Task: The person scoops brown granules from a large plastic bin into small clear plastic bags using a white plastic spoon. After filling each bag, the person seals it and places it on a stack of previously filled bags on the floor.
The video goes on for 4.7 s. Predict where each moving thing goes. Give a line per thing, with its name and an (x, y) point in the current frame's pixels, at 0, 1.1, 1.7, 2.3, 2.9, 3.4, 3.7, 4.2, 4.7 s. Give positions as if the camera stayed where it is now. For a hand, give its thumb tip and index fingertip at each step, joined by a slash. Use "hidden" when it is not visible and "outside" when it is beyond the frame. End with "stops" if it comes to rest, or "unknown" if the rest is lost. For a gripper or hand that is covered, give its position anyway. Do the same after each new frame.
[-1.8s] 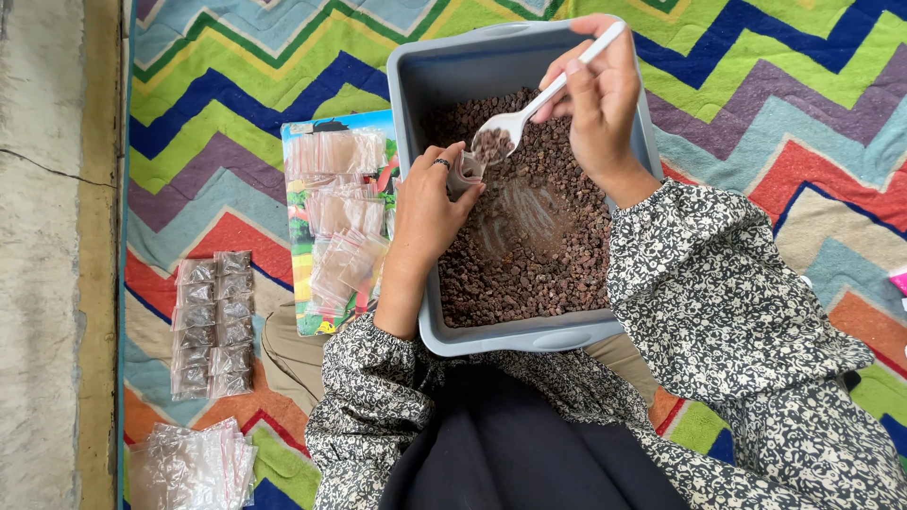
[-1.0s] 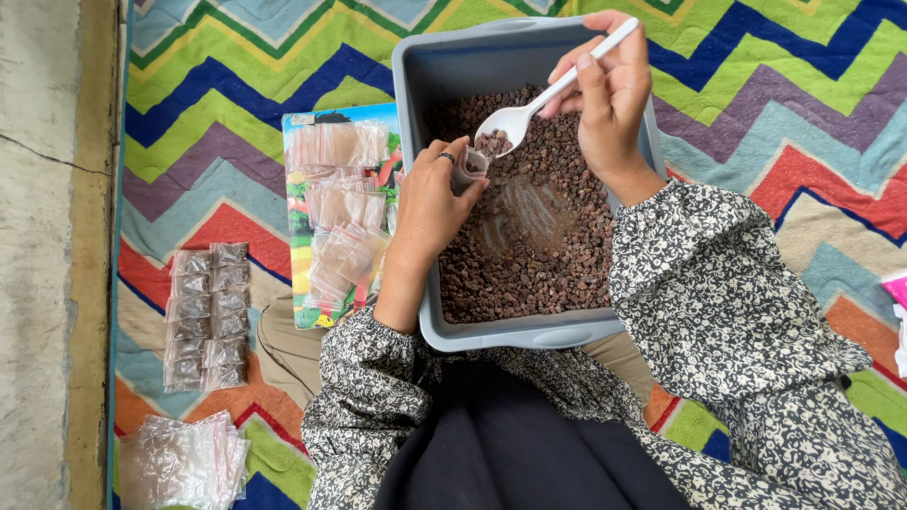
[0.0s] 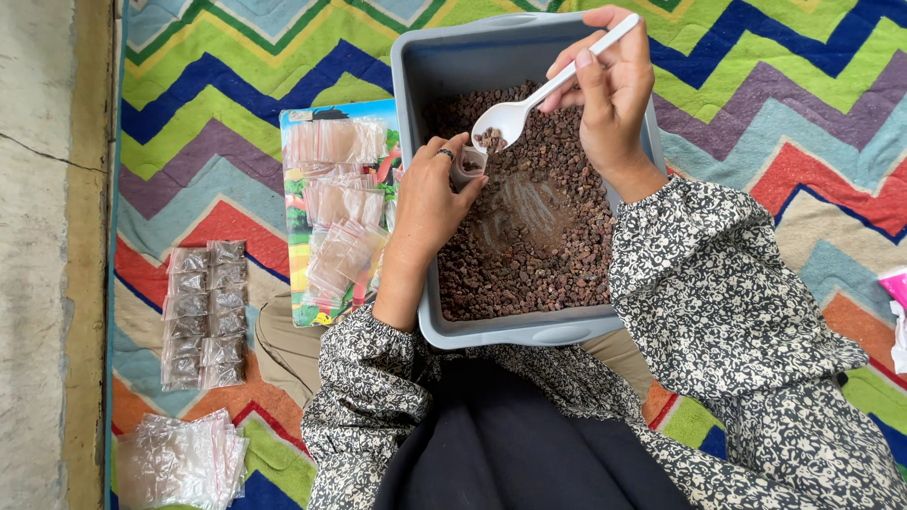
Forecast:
white plastic spoon: (543, 92) (571, 167) stops
small clear zip bag: (469, 164) (470, 157) (499, 126) (489, 146) (496, 169) (497, 174) (496, 181) (496, 144) (500, 143)
left hand: (481, 180)/(466, 133) (484, 168)/(464, 132) (496, 159)/(492, 140) (497, 181)/(486, 144) (501, 179)/(472, 193) (496, 184)/(478, 189) (501, 185)/(491, 178) (504, 180)/(492, 134) (497, 175)/(489, 162)
right hand: (584, 47)/(587, 26) (492, 186)/(486, 155) (502, 137)/(501, 128) (505, 134)/(511, 147) (522, 109)/(523, 119) (520, 114)/(521, 124) (519, 117)/(521, 127) (506, 144)/(505, 143) (511, 136)/(517, 132)

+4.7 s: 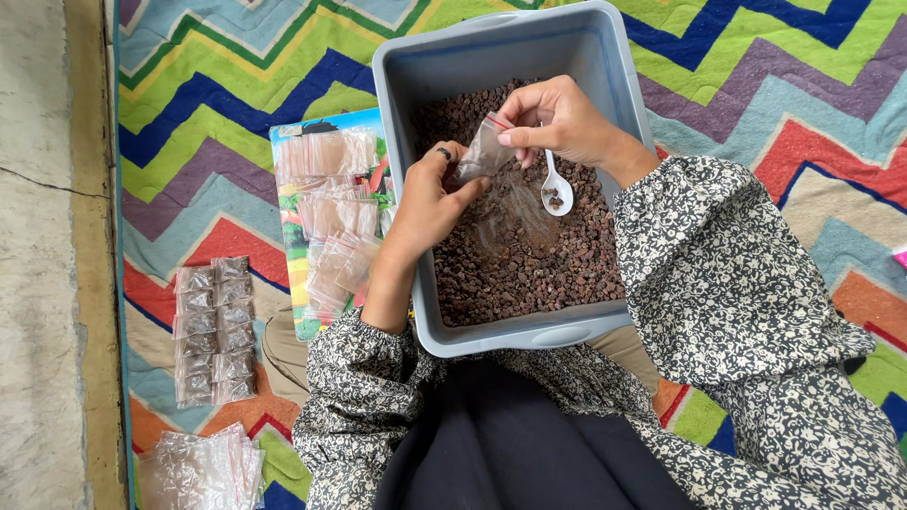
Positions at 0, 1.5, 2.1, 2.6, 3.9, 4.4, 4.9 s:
small clear zip bag: (485, 149) (484, 169) (485, 170) (487, 141) (467, 151) stops
left hand: (484, 181)/(475, 168) (467, 155)/(465, 161) (484, 158)/(483, 157) (495, 167)/(489, 169) (457, 142)/(451, 116) (453, 145)/(446, 123) (452, 162)/(448, 122)
right hand: (494, 141)/(501, 136) (489, 155)/(491, 149) (484, 157)/(489, 154) (497, 126)/(507, 129) (486, 162)/(487, 177) (483, 167)/(483, 179) (486, 157)/(485, 163)

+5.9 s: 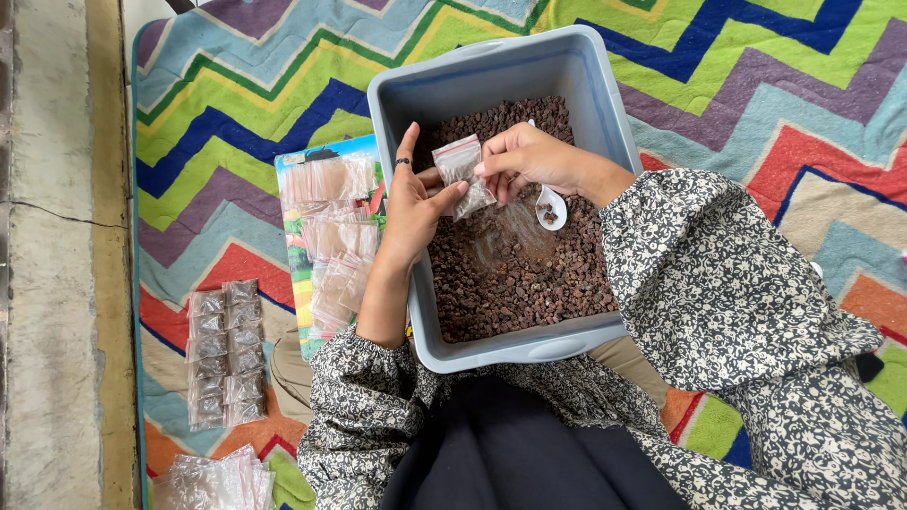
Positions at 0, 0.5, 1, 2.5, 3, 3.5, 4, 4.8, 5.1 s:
small clear zip bag: (463, 176) (465, 179) (463, 164) (179, 389) (243, 363) (239, 366) (247, 369) stops
left hand: (467, 182)/(420, 126) (460, 174)/(430, 134) (450, 174)/(425, 136) (152, 420)/(119, 434) (223, 384)/(201, 392) (215, 385)/(195, 390) (135, 362)/(109, 360) (314, 272)/(302, 263) (329, 259)/(320, 257)
right hand: (475, 174)/(483, 186) (472, 172)/(475, 189) (474, 167)/(470, 178) (162, 390)/(168, 388) (230, 355)/(235, 354) (231, 347)/(238, 345) (132, 323)/(138, 330) (346, 233)/(348, 231) (345, 234)/(343, 226)

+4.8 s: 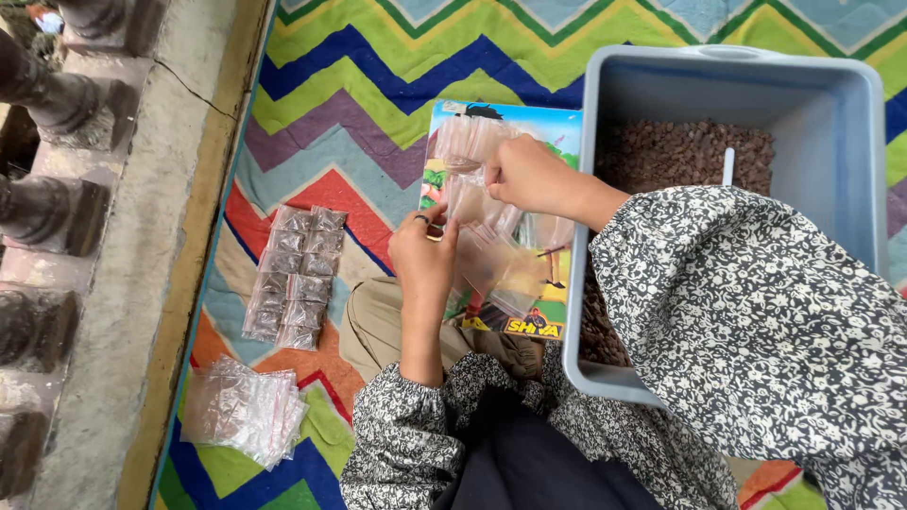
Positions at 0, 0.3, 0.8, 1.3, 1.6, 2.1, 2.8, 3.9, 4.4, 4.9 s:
white plastic spoon: (728, 170) (728, 170) (728, 170) (728, 170) (728, 170) (728, 170) (728, 170) (739, 154) (694, 253) (707, 251)
small clear zip bag: hidden hidden (451, 190) (640, 171) (738, 185) (713, 186) (709, 185) (677, 182) (676, 180) (672, 177)
left hand: (455, 221)/(445, 207) (462, 212)/(452, 207) (449, 204)/(443, 204) (595, 187)/(579, 163) (719, 221)/(787, 150) (701, 222)/(731, 151) (698, 209)/(736, 153) (682, 206)/(696, 151) (679, 206)/(695, 148) (677, 199)/(689, 143)
right hand: (492, 191)/(493, 189) (483, 192)/(481, 182) (470, 184)/(470, 179) (670, 191)/(677, 197) (698, 197)/(709, 193) (708, 185)/(707, 182) (727, 180)/(718, 174) (761, 104)/(758, 103) (693, 209)/(680, 205) (710, 196)/(691, 203)

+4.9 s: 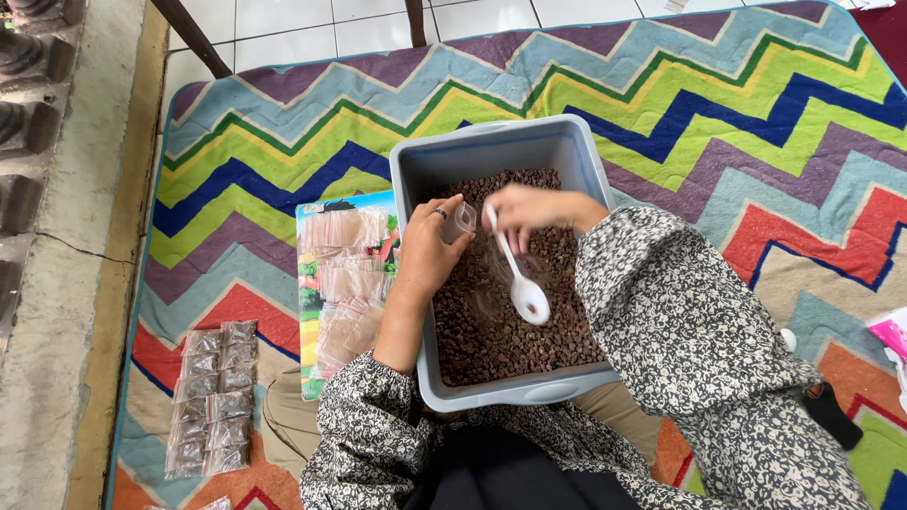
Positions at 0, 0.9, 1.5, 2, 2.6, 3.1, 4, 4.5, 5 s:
white plastic spoon: (513, 266) (501, 169) (497, 247) (517, 160) (495, 174) (494, 278) (519, 162) (521, 152) (478, 188)
right hand: (497, 227)/(489, 235) (523, 136)/(515, 136) (492, 195)/(483, 204) (561, 121)/(554, 114) (520, 137)/(511, 137) (478, 234)/(471, 242) (558, 122)/(553, 114) (565, 126)/(559, 124) (493, 171)/(483, 173)

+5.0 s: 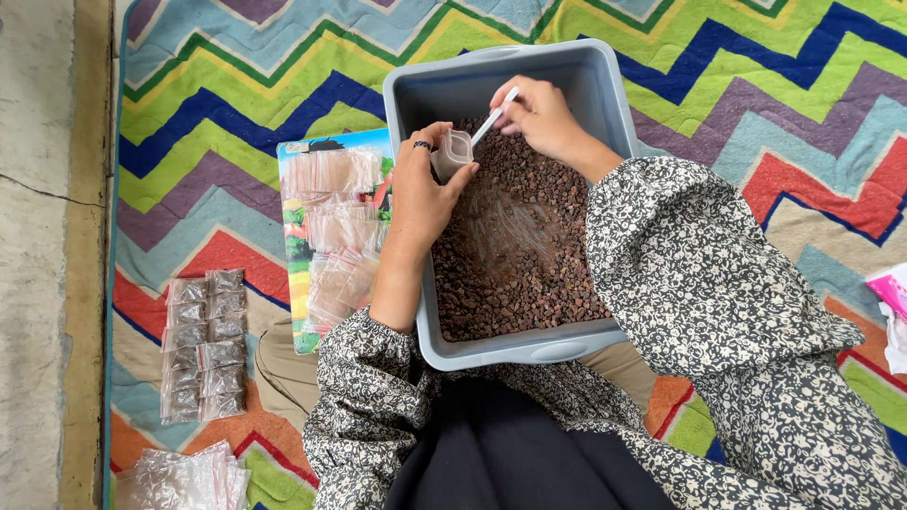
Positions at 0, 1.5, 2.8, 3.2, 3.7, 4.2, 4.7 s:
white plastic spoon: (486, 126) (537, 88) (534, 93) (530, 91) (496, 215) (536, 93) (520, 83)
right hand: (503, 106)/(492, 108) (597, 33)/(590, 12) (603, 49)/(602, 22) (601, 63)/(593, 60) (496, 166)/(485, 178) (599, 39)/(591, 30) (565, 58)/(547, 46)

